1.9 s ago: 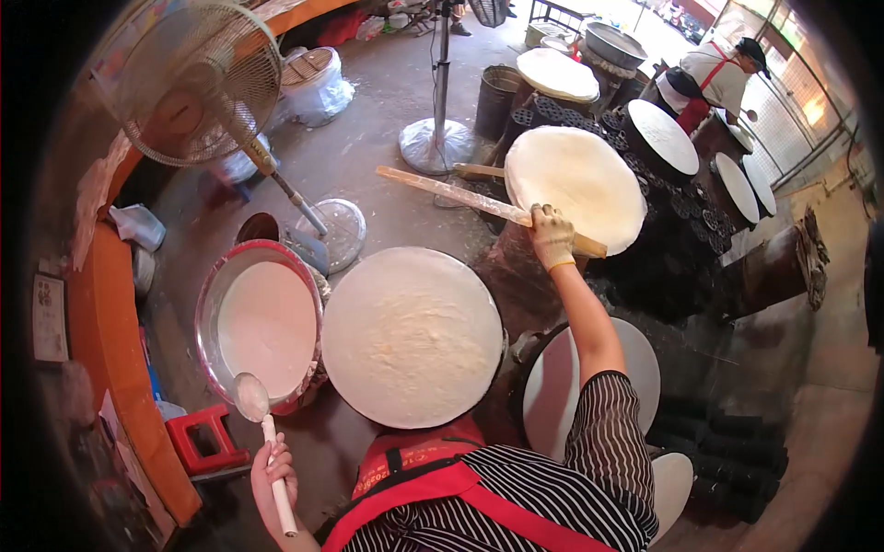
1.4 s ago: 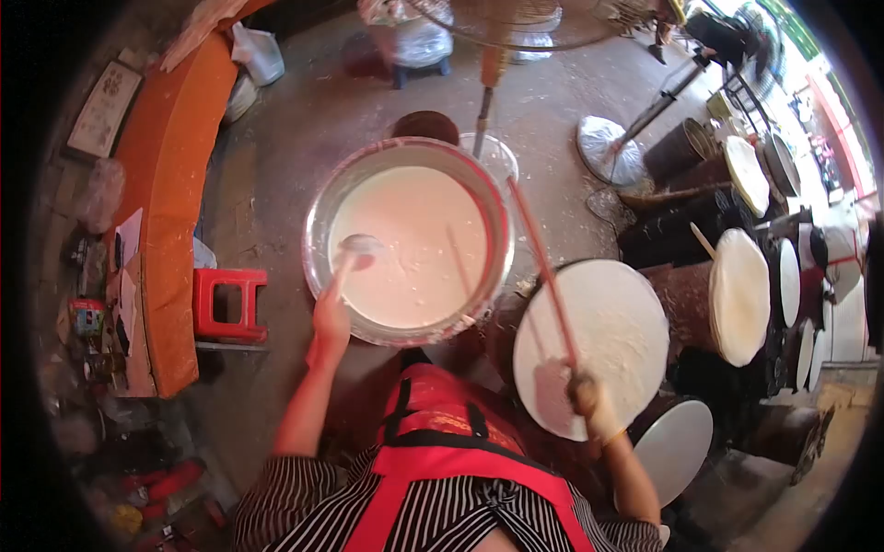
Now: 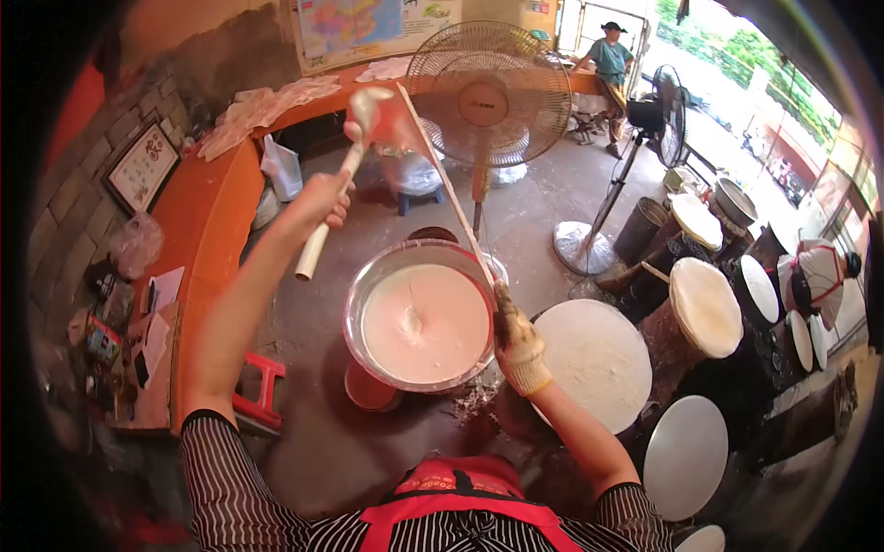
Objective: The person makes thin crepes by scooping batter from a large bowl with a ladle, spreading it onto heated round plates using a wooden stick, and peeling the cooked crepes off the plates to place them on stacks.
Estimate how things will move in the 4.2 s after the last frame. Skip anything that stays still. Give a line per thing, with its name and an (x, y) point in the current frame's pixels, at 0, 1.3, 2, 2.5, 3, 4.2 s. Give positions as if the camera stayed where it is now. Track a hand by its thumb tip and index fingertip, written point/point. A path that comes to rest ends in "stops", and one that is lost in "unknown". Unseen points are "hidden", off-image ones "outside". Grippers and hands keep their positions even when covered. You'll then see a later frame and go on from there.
metal ladle with white handle: (348, 166) (757, 473) (745, 472) (733, 451) (662, 462) (599, 521)
long flat wooden stick: (463, 221) (753, 488) (703, 522) (692, 520) (703, 505) (709, 502)
left hand: (350, 170)/(353, 187) (744, 475)/(747, 468) (735, 473)/(737, 472) (721, 454)/(720, 455) (661, 471)/(654, 473) (611, 517)/(610, 521)
right hand: (497, 320)/(500, 283) (716, 544)/(731, 529) (677, 540)/(688, 536) (679, 525)/(683, 523) (690, 514)/(696, 510) (709, 522)/(710, 512)

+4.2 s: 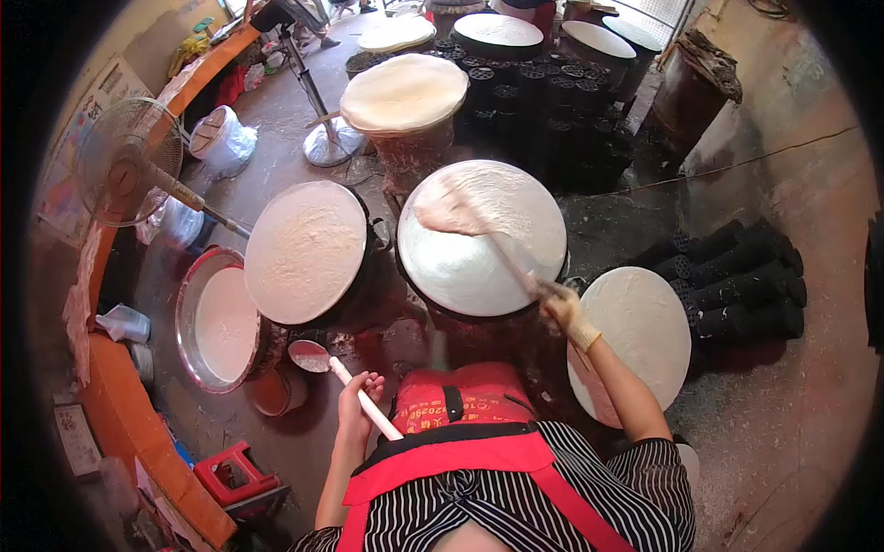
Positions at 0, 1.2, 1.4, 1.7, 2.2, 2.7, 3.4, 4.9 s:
metal ladle with white handle: (348, 381) (313, 338) (285, 347) (240, 370) (245, 377) (281, 381) (336, 380) (439, 334)
long flat wooden stick: (514, 265) (472, 330) (473, 346) (368, 255) (425, 319) (465, 318) (468, 296) (495, 355)
left hand: (363, 369)/(369, 372) (330, 350)/(335, 343) (295, 358)/(303, 353) (252, 378)/(257, 370) (256, 384)/(262, 373) (296, 390)/(301, 384) (356, 389)/(358, 386) (451, 320)/(447, 324)
right hand: (541, 286)/(534, 273) (497, 387)/(498, 369) (449, 390)/(454, 373) (364, 270)/(366, 264) (416, 320)/(419, 315) (451, 341)/(457, 328) (493, 325)/(495, 310) (514, 398)/(511, 382)

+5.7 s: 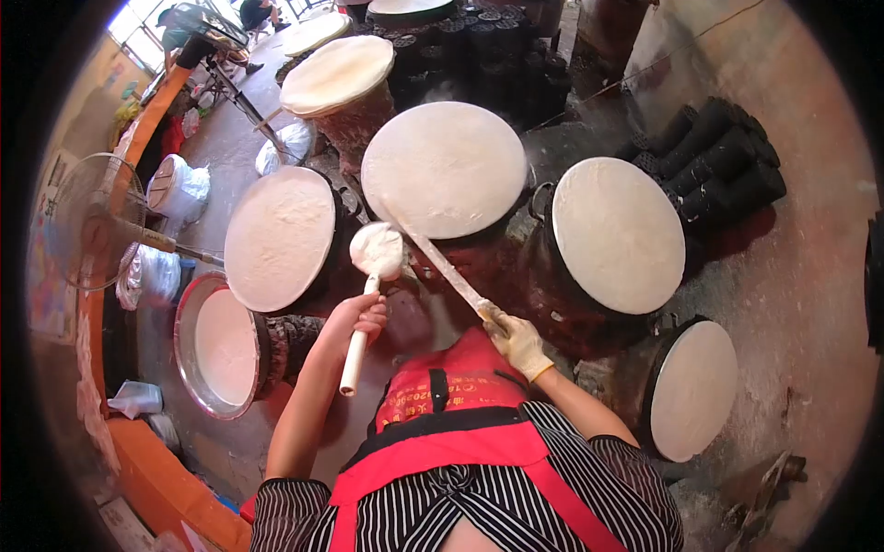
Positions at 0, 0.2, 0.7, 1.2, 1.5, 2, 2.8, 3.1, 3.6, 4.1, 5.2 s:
metal ladle with white handle: (369, 295) (410, 259) (451, 246) (377, 273) (289, 337) (193, 406) (155, 344) (150, 277) (166, 202) (251, 208) (192, 354)
long flat wooden stick: (459, 283) (538, 253) (558, 258) (467, 304) (450, 229) (229, 315) (301, 69) (344, 6) (380, 43) (306, 178) (246, 241)
thin round crepe: (279, 237) (279, 237) (279, 237) (279, 237) (279, 237) (279, 237) (263, 95) (308, 44) (335, 75) stops
left hand: (376, 286)/(377, 294) (419, 251)/(420, 259) (457, 233)/(454, 239) (376, 268)/(386, 276) (290, 339)/(297, 343) (191, 402)/(196, 399) (154, 342)/(160, 336) (148, 286)/(152, 274) (160, 214)/(169, 205) (249, 221)/(248, 217) (196, 350)/(197, 355)
right hand: (493, 322)/(496, 303) (535, 297)/(543, 280) (552, 301)/(560, 286) (504, 355)/(505, 332) (463, 283)/(470, 268) (255, 316)/(246, 297) (219, 61)/(227, 58) (325, 16)/(332, 22) (363, 61)/(367, 65) (316, 208)/(318, 199) (247, 253)/(251, 237)

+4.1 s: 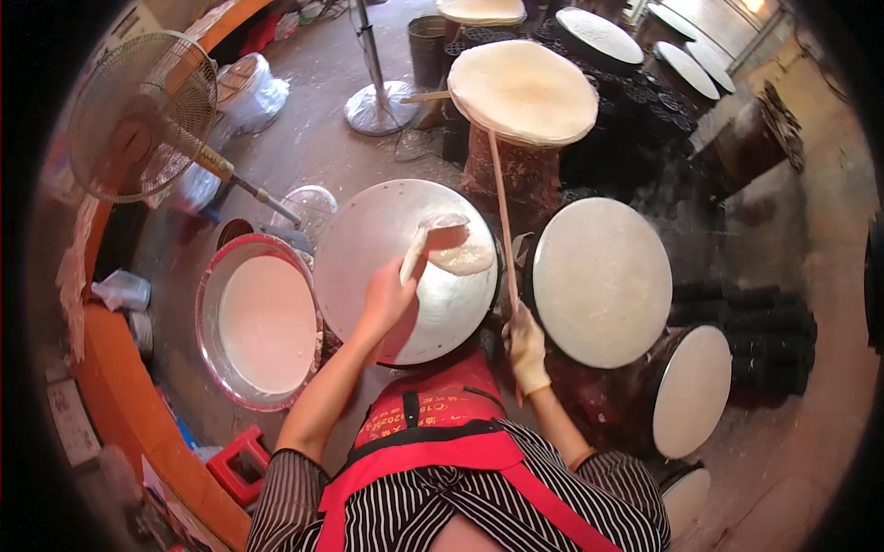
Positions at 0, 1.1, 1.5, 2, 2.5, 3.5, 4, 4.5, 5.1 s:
metal ladle with white handle: (414, 255) (263, 395) (267, 423) (288, 430) (329, 442) (347, 477) (303, 439) (254, 477) (262, 476)
long flat wooden stick: (508, 259) (388, 292) (397, 317) (430, 311) (457, 284) (417, 309) (408, 375) (292, 326) (371, 408)
left hand: (409, 274)/(406, 266) (272, 394)/(273, 401) (278, 413)/(278, 419) (299, 421)/(301, 432) (338, 429)/(341, 420) (354, 462)/(357, 461) (317, 435)/(321, 432) (266, 478)/(268, 480) (272, 477)/(276, 474)
right hand: (513, 310)/(515, 297) (387, 310)/(396, 288) (393, 336)/(404, 319) (427, 332)/(435, 315) (458, 303)/(457, 288) (460, 317)/(448, 306) (459, 412)/(455, 397) (290, 340)/(294, 325) (364, 411)/(366, 401)

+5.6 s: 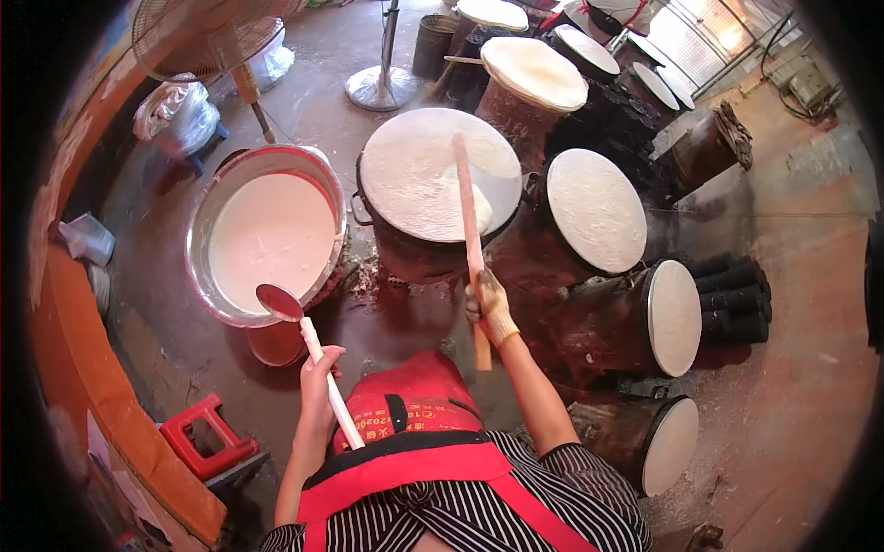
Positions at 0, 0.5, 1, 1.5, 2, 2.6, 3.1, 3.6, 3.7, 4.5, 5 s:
metal ladle with white handle: (315, 348) (379, 327) (409, 299) (397, 286) (392, 283) (422, 218) (329, 277) (372, 296) (414, 292) (665, 265) (656, 238)
long flat wooden stick: (472, 248) (509, 236) (526, 200) (465, 214) (505, 212) (452, 241) (466, 237) (557, 252) (582, 256) (739, 268) (801, 287)
thin round crepe: (673, 317) (673, 317) (673, 317) (673, 317) (673, 317) (673, 317) (673, 317) (673, 317) (673, 317) (685, 319) (736, 317)
left hand: (334, 346)/(340, 348) (400, 321)/(400, 320) (429, 303)/(427, 309) (406, 287)/(402, 295) (404, 291)/(401, 295) (426, 208)/(425, 210) (336, 275)/(339, 280) (379, 292)/(388, 296) (421, 285)/(432, 290) (662, 264)/(668, 268) (653, 234)/(660, 238)
right hand: (477, 267)/(470, 274) (519, 258)/(512, 264) (529, 209)/(522, 205) (481, 229)/(483, 220) (499, 225)/(499, 218) (467, 278)/(464, 265) (479, 273)/(485, 259) (544, 282)/(546, 278) (581, 289)/(582, 290) (720, 320)/(718, 317) (776, 289)/(774, 287)

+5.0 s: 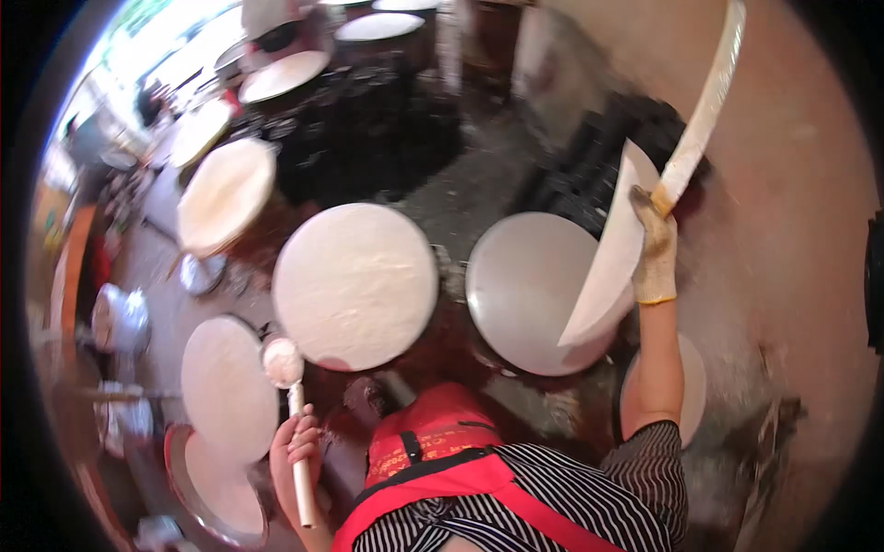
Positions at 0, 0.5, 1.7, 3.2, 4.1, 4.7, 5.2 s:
metal ladle with white handle: (297, 411) (189, 462) (204, 519) hidden (517, 426) (611, 320) (609, 287)
long flat wooden stick: (695, 138) (180, 121) (208, 325) (149, 512) (572, 427) (615, 378) (610, 337)
thin round crepe: (612, 255) (216, 232) (224, 191) stops
left hand: (290, 413)/(302, 405) (189, 456)/(192, 449) (205, 519)/(204, 515) unknown
right hand: (638, 193)/(632, 186) (165, 131)/(171, 128) (223, 354)/(227, 356) (188, 512)/(166, 508) (579, 493)/(587, 471) (605, 417)/(609, 403) (602, 363)/(608, 346)

